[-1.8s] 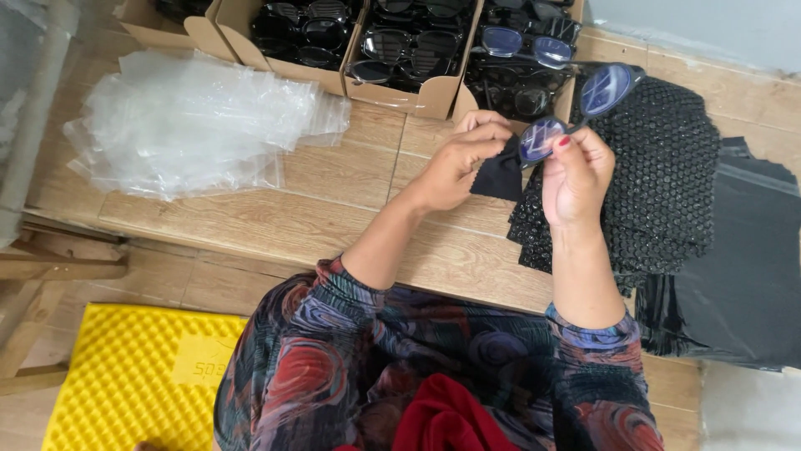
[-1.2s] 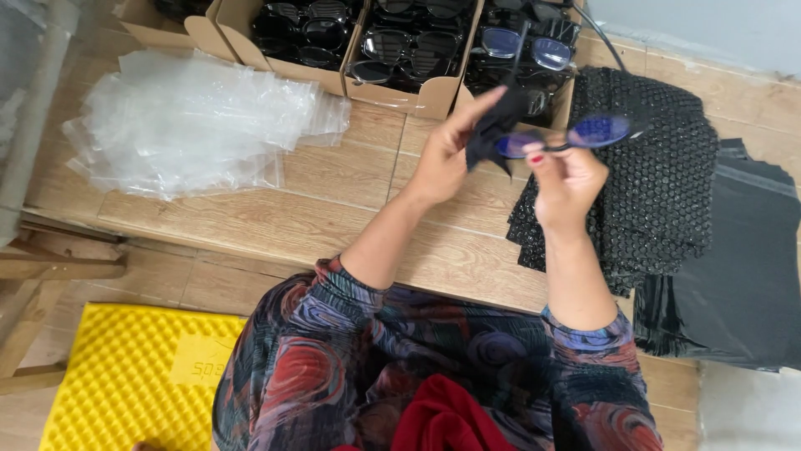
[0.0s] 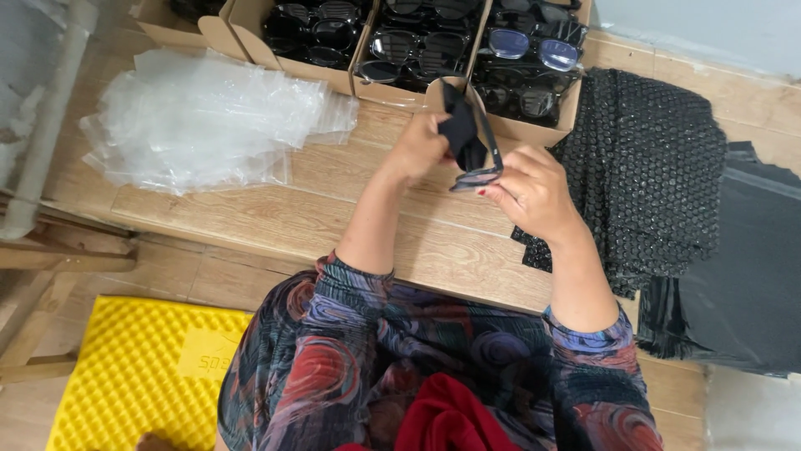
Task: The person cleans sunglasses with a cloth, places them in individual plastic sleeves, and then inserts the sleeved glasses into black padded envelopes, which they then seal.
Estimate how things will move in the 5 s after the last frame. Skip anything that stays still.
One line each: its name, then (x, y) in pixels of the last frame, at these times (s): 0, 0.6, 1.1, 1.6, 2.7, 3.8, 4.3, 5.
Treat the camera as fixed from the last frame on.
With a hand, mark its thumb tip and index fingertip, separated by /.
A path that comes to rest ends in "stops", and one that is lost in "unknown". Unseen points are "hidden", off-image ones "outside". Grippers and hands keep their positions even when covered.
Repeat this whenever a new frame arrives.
black-framed glasses with blue-tinted lenses: (482, 173) (582, 154) (517, 191) (658, 130) (555, 129) (492, 126) (507, 133) (512, 117)
small black cleaning cloth: (462, 129) (426, 97) (478, 162) (475, 188) (499, 169) (589, 131) (489, 133) (494, 131)
left hand: (447, 145)/(469, 133) (426, 106)/(428, 90) (477, 141)/(477, 153) (482, 175)/(493, 177) (489, 117)/(497, 122) (461, 97)/(455, 93) (483, 112)/(482, 108) (480, 116)/(467, 130)
right hand: (480, 190)/(491, 189) (562, 183)/(552, 184) (526, 197)/(517, 204) (653, 160)/(639, 172) (539, 140)/(534, 142) (607, 135)/(614, 135) (492, 140)/(491, 137) (486, 149)/(496, 115)

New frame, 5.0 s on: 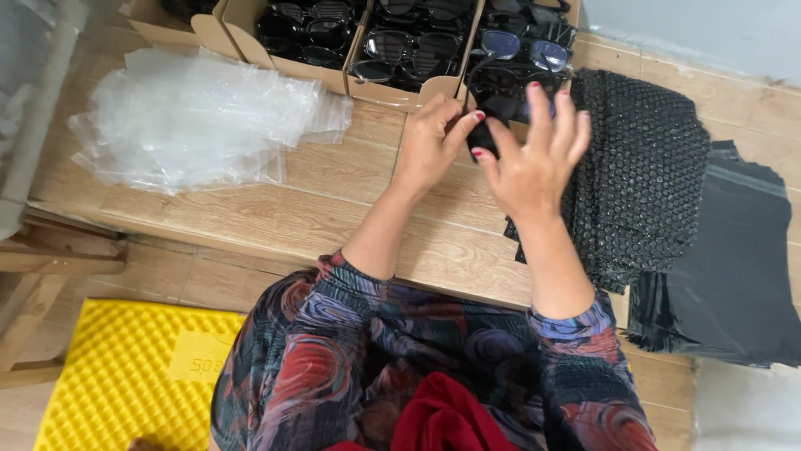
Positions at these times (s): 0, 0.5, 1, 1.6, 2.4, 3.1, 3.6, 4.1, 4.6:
black-framed glasses with blue-tinted lenses: (507, 115) (509, 119) (495, 100) (521, 133) (508, 138) (501, 121) (511, 140) (508, 142) (498, 138)
small black cleaning cloth: (489, 129) (490, 132) (604, 110) (538, 122) (502, 135) (516, 105) (550, 91) (538, 129) (466, 194)
left hand: (475, 114)/(463, 128) (480, 115)/(469, 128) (457, 99)/(454, 113) (498, 148)/(492, 149) (484, 123)/(478, 133) (465, 105)/(471, 120) (479, 136)/(489, 143) (471, 122)/(468, 139) (457, 109)/(465, 125)
right hand: (482, 147)/(491, 114) (476, 145)/(486, 139) (621, 120)/(614, 117) (547, 122)/(545, 121) (492, 148)/(501, 152) (491, 171)/(501, 116) (533, 162)/(561, 93) (584, 130)/(567, 128) (571, 127)/(570, 92)

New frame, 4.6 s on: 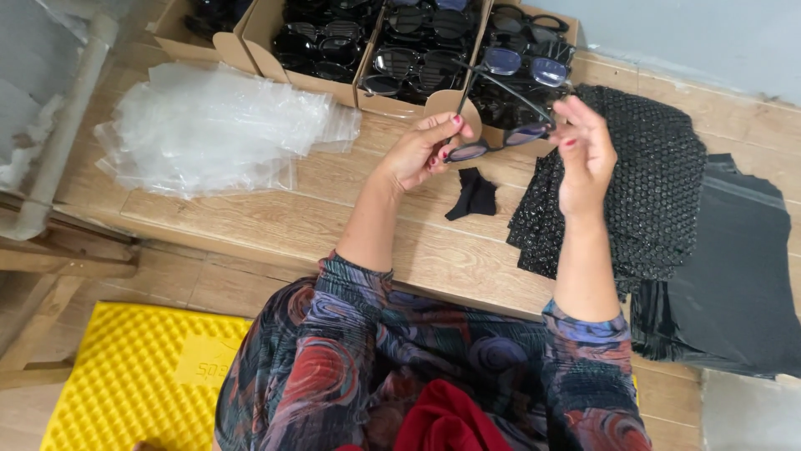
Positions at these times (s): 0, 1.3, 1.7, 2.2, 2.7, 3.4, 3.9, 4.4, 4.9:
black-framed glasses with blue-tinted lenses: (498, 143) (486, 152) (509, 113) (500, 118) (483, 130) (331, 78) (328, 90) (480, 39) (565, 85)
clear plastic sleeve: hidden hidden hidden hidden (293, 113) (272, 86) (207, 102) (297, 15) (505, 101)
left hand: (459, 116)/(467, 131) (456, 147)/(484, 142) (373, 89)/(381, 73) (278, 109)/(258, 123) (296, 122)/(286, 124) (329, 130)/(283, 103) (243, 142)/(212, 121) (329, 68)/(232, 40) (536, 132)/(535, 101)
right hand: (567, 131)/(567, 99) (530, 154)/(546, 103) (535, 127)/(537, 119) (534, 132)/(534, 122) (514, 141)/(512, 132) (361, 105)/(363, 96) (358, 116)/(360, 106) (495, 84)/(498, 73) (585, 114)/(584, 108)

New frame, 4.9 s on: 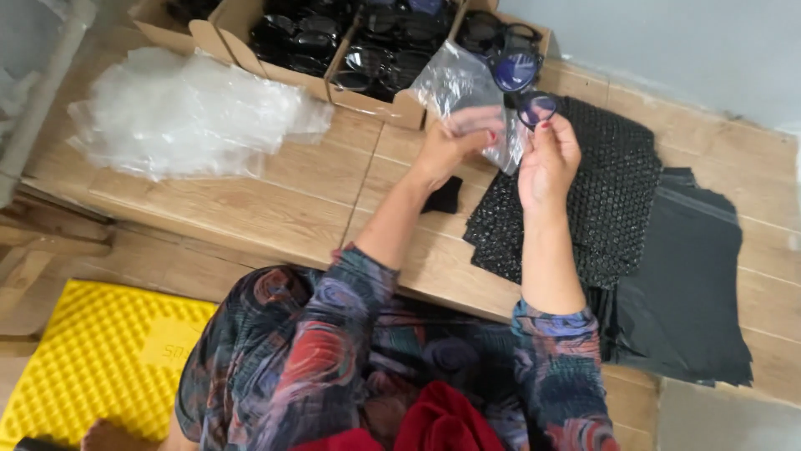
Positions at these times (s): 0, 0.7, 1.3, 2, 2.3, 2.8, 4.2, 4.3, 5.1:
black-framed glasses with blue-tinted lenses: (526, 90) (531, 103) (452, 119) (273, 70) (329, 81) (529, 84) (484, 110) (480, 111) (458, 113)
clear plastic sleeve: (469, 103) (464, 95) (427, 145) (288, 204) (314, 187) (388, 53) (390, 77) (393, 76) (395, 62)
left hand: (498, 134)/(498, 104) (482, 128)/(468, 69) (282, 153)/(264, 138) (292, 233)/(276, 229) (339, 226)/(326, 219) (433, 75)/(432, 66) (431, 96)/(432, 95) (430, 95)/(426, 79) (432, 99)/(430, 92)
right hand: (543, 119)/(543, 114) (541, 142)/(544, 135) (474, 125)/(475, 119) (303, 93)/(308, 86) (366, 102)/(367, 92) (555, 106)/(558, 97) (520, 129)/(528, 132) (518, 131)/(526, 133) (488, 143)/(503, 135)

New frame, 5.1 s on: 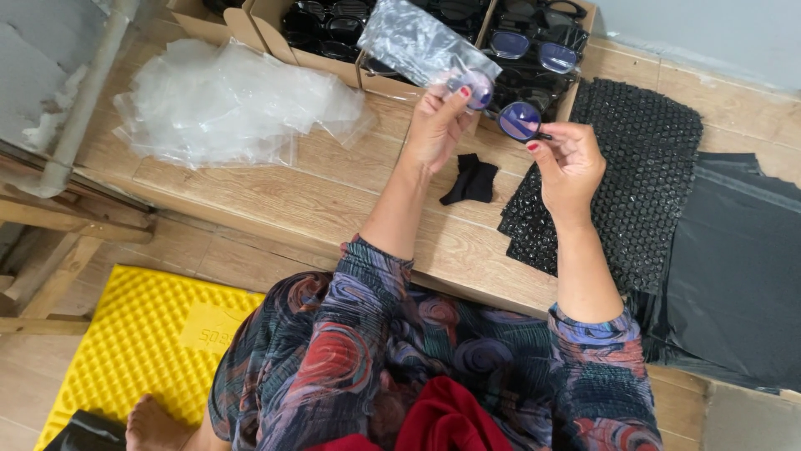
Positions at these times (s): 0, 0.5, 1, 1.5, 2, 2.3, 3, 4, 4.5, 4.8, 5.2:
black-framed glasses with blue-tinted lenses: (496, 106) (501, 93) (495, 94) (488, 80) (484, 94) (493, 99) (490, 97) (753, 93) (770, 100) (769, 109) (785, 116)
clear plastic sleeve: (428, 53) (482, 72) (488, 84) (489, 85) (497, 94) (503, 102) (502, 100) (746, 106) (766, 111) (766, 118) (780, 125)
black bubble wrap sheet: (638, 182) (638, 182) (638, 182) (638, 182) (638, 182) (638, 182) (638, 182) (638, 182) (589, 163) (588, 178) (519, 133)
left hand: (467, 93)/(465, 84) (514, 117)/(510, 100) (497, 107)/(494, 97) (503, 112)/(498, 97) (508, 102)/(502, 88) (511, 108)/(503, 116) (503, 111)/(501, 95) (598, 213)/(555, 193) (517, 135)/(513, 132) (515, 187)/(549, 148) (477, 122)/(495, 72)
right hand: (529, 140)/(546, 130) (526, 136)/(538, 139) (519, 137)/(549, 132) (548, 129)/(542, 130) (544, 132)/(550, 124) (566, 125)/(566, 122) (556, 130)/(587, 103) (772, 133)/(760, 131) (790, 146)/(778, 139) (788, 151)/(787, 145) (798, 158)/outside

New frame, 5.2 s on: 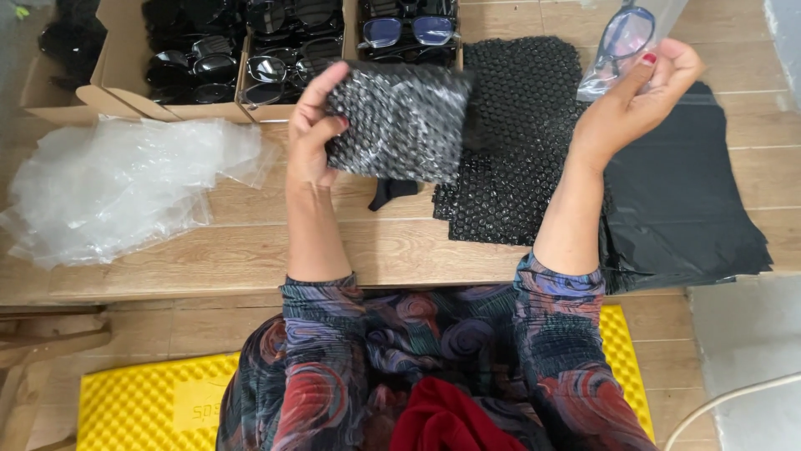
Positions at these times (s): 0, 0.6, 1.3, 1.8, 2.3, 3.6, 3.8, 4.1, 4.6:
black-framed glasses with blue-tinted lenses: (631, 28) (564, 56) (780, 132) (554, 185) (351, 232) (320, 154) (338, 172) (364, 206) (359, 201)
clear plastic sleeve: (630, 38) (568, 52) (781, 145) (558, 186) (353, 233) (317, 154) (335, 172) (365, 204) (358, 199)
black bubble wrap sheet: (398, 123) (418, 130) (590, 128) (456, 181) (369, 268) (318, 226) (311, 236) (311, 236) (283, 183)
left hand: (354, 125)/(350, 71) (382, 138)/(402, 108) (501, 149)/(533, 105) (389, 199)/(373, 160) (331, 296)/(306, 255) (302, 258)/(280, 202) (298, 267)/(286, 224) (276, 207)/(277, 193) (265, 150)/(248, 103)
right hand: (656, 64)/(655, 53) (600, 57)/(608, 37) outside (602, 207)/(602, 196) (397, 225)/(381, 218) (354, 154)/(322, 132) (369, 169)/(341, 157) (387, 182)/(361, 191) (379, 179)/(360, 187)

